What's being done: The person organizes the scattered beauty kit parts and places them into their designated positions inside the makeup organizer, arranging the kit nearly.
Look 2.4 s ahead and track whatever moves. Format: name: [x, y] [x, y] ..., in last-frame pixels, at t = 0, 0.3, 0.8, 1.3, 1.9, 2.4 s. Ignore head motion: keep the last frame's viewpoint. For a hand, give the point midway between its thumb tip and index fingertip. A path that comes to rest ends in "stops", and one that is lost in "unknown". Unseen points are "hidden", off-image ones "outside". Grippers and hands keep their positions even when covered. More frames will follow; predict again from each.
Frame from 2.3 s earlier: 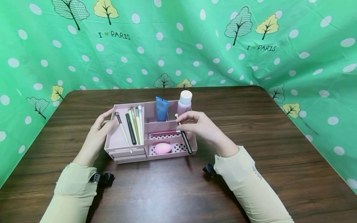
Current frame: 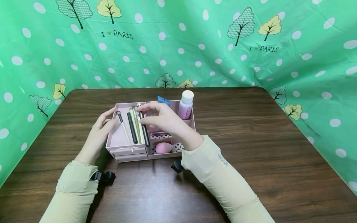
black-handled makeup brush with white tip: [143, 126] [134, 123] [126, 128] stops
right hand: [142, 116] [133, 114] [124, 119] stops

